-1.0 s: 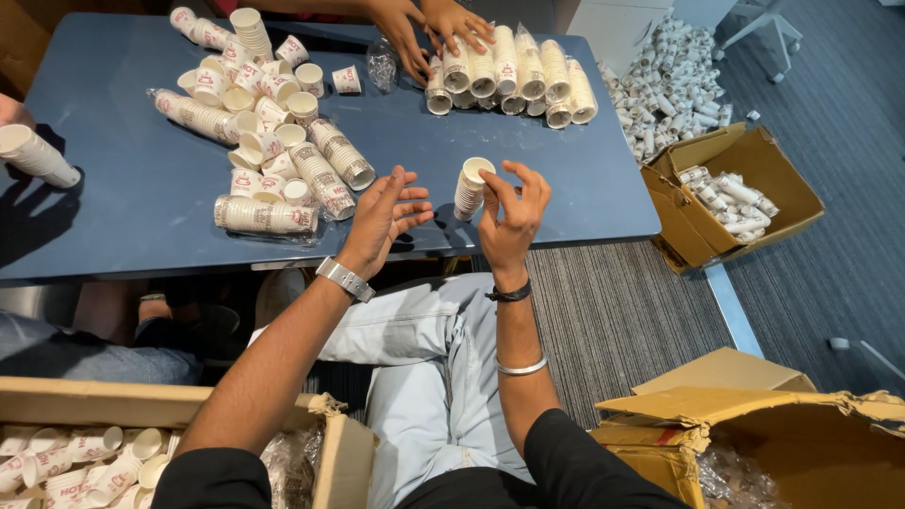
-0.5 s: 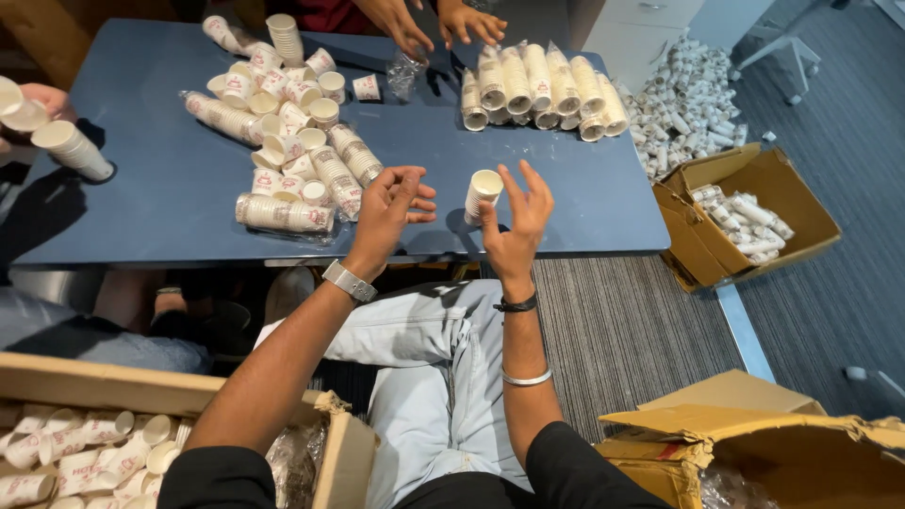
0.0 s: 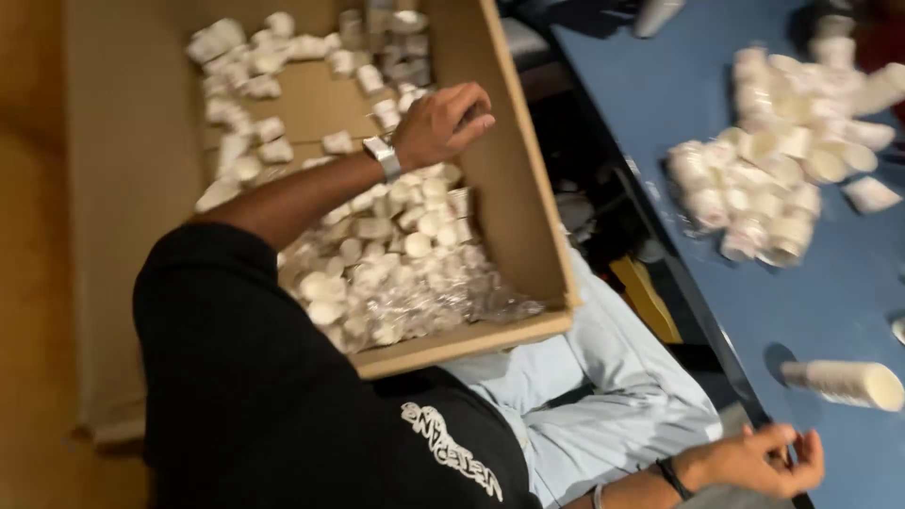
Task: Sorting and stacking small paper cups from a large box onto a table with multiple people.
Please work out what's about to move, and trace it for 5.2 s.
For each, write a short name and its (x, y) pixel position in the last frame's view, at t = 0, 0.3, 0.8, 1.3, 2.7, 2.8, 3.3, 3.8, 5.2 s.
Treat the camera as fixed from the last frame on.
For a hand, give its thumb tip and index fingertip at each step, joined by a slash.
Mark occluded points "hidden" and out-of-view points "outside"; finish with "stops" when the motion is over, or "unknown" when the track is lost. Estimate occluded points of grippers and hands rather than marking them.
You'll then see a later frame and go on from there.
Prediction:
short stack of paper cups: hidden hidden (374, 208) (345, 200) (729, 307) (742, 315) (794, 374) (765, 344) (748, 337)
left hand: (489, 122)/(479, 110) (353, 231)/(348, 183) (377, 221)/(371, 192) (366, 189)/(375, 183) (758, 236)/(769, 263) (778, 246)/(784, 279) (778, 226)/(787, 269) (795, 256)/(796, 304) (778, 347)/(754, 344)
right hand: (788, 432)/(812, 435) (775, 412)/(786, 407) (764, 408)/(769, 408) (774, 416)/(779, 414) (689, 321)/(781, 305) (699, 328)/(775, 317) (766, 353)/(819, 356) (743, 344)/(787, 341) (779, 370)/(780, 370)

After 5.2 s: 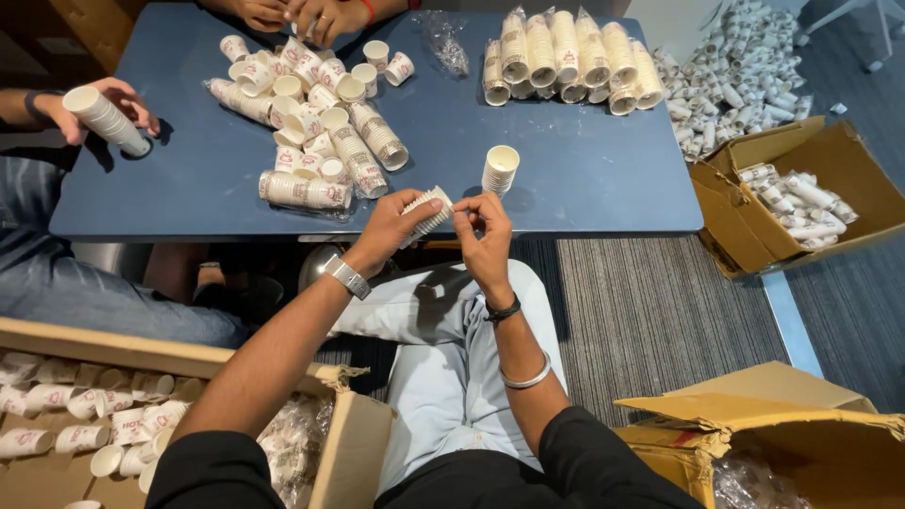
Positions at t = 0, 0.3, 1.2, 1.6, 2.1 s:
small white paper cup: hidden (521, 143) (503, 156) (503, 156) hidden
left hand: (436, 202)/(437, 211) (422, 189)/(431, 197) (423, 197)/(436, 204) (429, 206)/(436, 205) (431, 207)/(437, 204)
right hand: (451, 212)/(452, 211) (537, 163)/(536, 154) (499, 157)/(514, 132) (434, 215)/(435, 207) (519, 150)/(521, 141)

